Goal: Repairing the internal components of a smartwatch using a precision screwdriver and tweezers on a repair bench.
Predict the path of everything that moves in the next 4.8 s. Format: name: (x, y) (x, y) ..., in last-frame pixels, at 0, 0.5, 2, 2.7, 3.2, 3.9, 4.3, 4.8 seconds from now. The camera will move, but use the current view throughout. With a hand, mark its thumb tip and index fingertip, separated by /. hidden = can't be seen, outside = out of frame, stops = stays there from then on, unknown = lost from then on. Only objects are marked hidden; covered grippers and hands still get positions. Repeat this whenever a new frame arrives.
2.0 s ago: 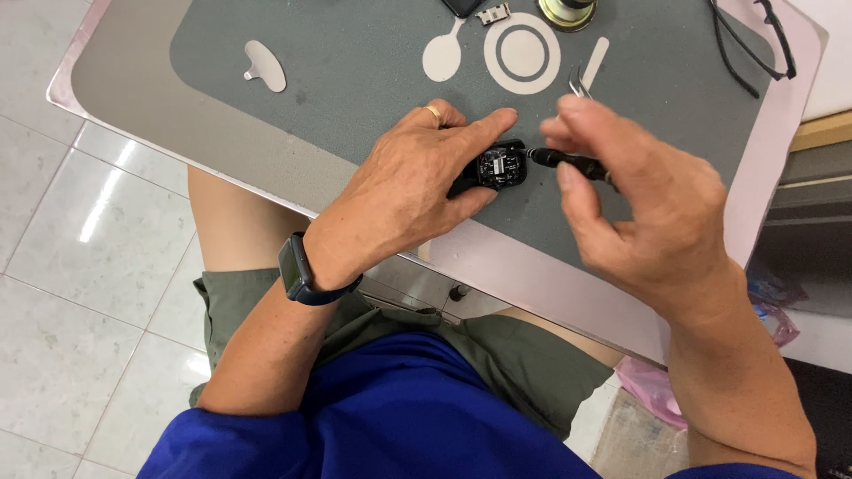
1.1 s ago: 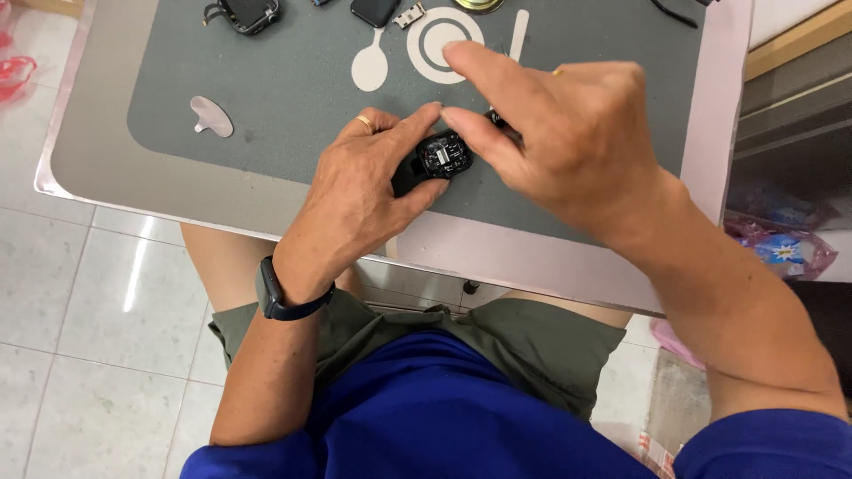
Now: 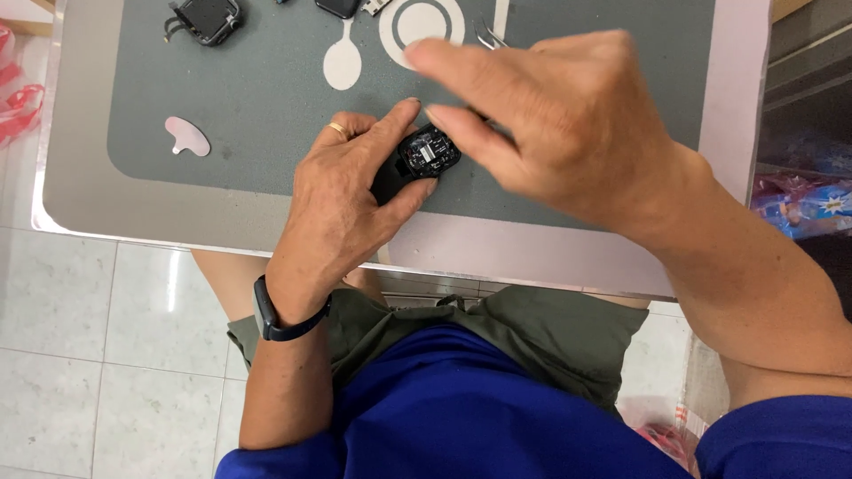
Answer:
black precision screwdriver: hidden (486, 104) (469, 124) (471, 121) (486, 121) (483, 115) (481, 124) (476, 118)
right hand: (436, 95)/(425, 61) (463, 79)/(420, 47) (467, 119)/(408, 75) (466, 107)/(417, 64) (444, 96)/(440, 75) (471, 94)/(428, 54) (469, 95)/(436, 92) (452, 102)/(434, 65)

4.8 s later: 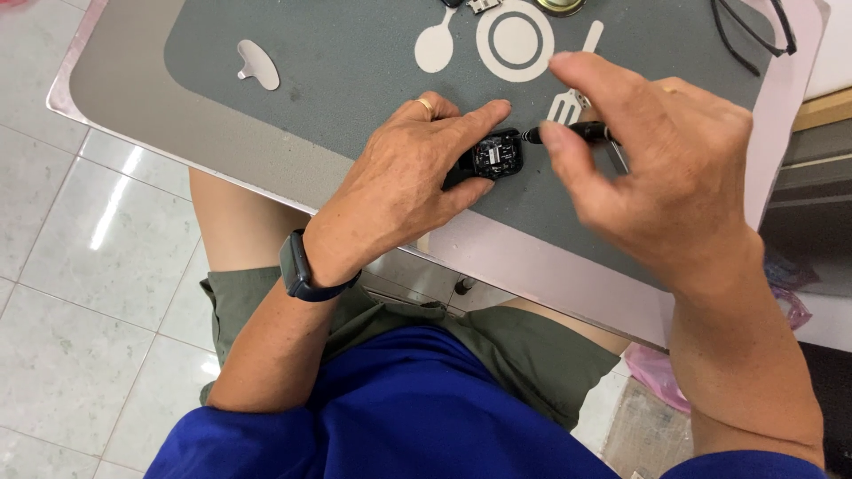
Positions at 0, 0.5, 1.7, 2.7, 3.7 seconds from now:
right hand: (555, 111)/(562, 71) (574, 103)/(559, 69) (565, 119)/(551, 76) (570, 132)/(538, 87) (571, 109)/(551, 79)

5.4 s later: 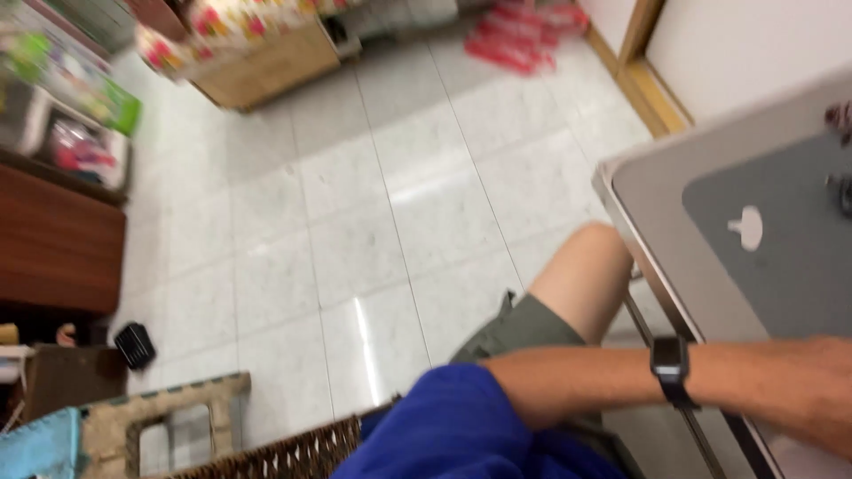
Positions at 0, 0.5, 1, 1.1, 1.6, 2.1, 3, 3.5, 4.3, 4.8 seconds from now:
black precision screwdriver: hidden hidden (769, 276) (719, 240) (646, 211) (645, 212) (655, 218) (644, 214) stops

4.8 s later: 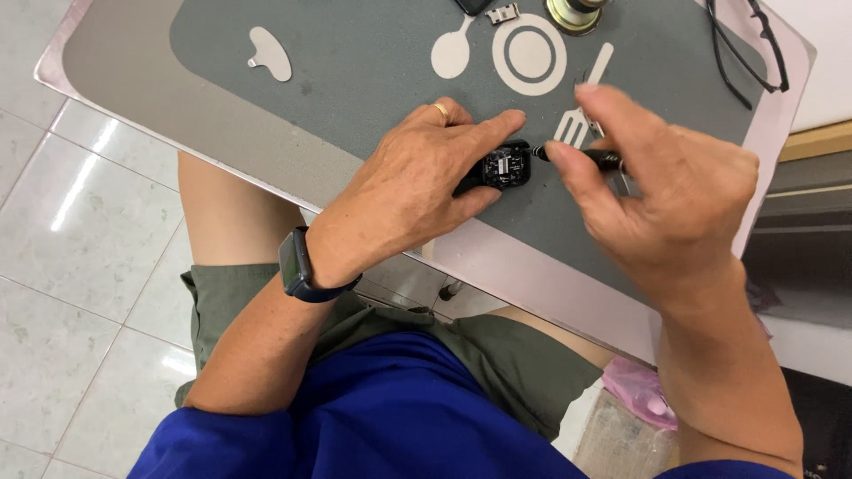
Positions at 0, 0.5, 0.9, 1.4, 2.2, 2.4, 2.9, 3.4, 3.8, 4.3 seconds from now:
right hand: (555, 136)/(591, 97) (586, 134)/(577, 107) (573, 125)/(581, 119) (590, 137)/(585, 86) (578, 138)/(569, 109) (579, 115)/(590, 103) (588, 152)/(568, 104) (566, 125)/(584, 117) (570, 121)/(587, 110) (591, 135)/(577, 99)

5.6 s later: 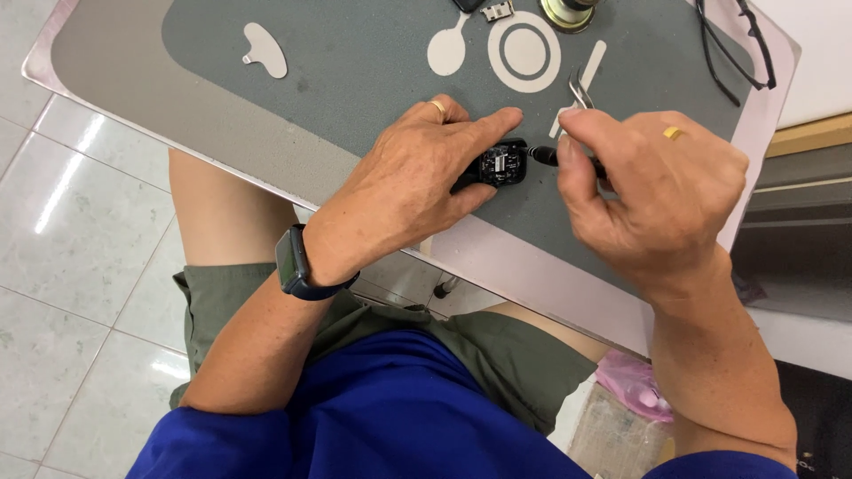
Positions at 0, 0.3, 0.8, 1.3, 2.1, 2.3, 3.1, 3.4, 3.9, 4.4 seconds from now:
black precision screwdriver: (591, 165) (591, 159) (584, 158) (599, 155) hidden hidden (601, 143) (597, 146) stops
left hand: (481, 189)/(513, 117) (482, 191)/(512, 117) (484, 186)/(514, 115) (486, 184)/(514, 113) (502, 184)/(518, 140) (496, 186)/(516, 109) (491, 187)/(516, 104) stops
right hand: (586, 125)/(571, 125) (588, 133)/(571, 110) (583, 148)/(571, 90) (557, 125)/(592, 83) (589, 143)/(584, 93) (570, 114)/(597, 68) (549, 128)/(602, 63) (586, 129)/(586, 71) (582, 130)/(577, 116) (579, 126)/(570, 101)

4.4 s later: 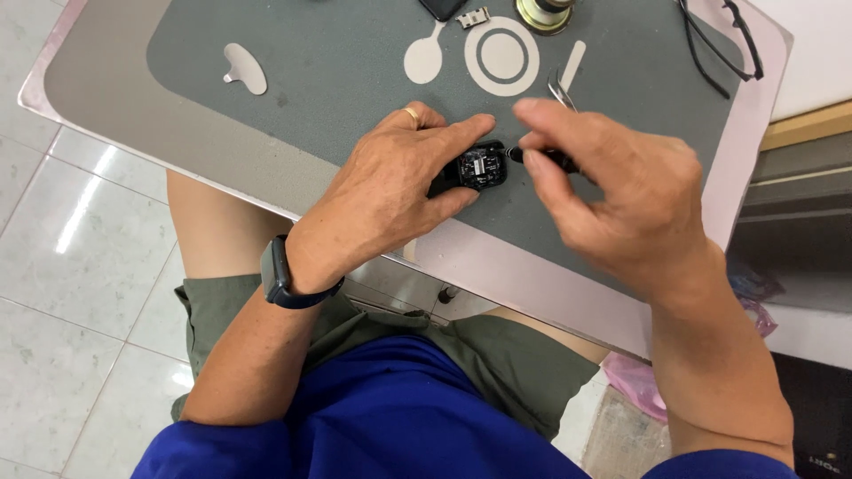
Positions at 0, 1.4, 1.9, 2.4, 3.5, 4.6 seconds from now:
right hand: (543, 136)/(528, 114) (554, 125)/(550, 106) (554, 122)/(545, 92) (556, 144)/(533, 95) (543, 131)/(546, 87) (531, 125)/(542, 103)

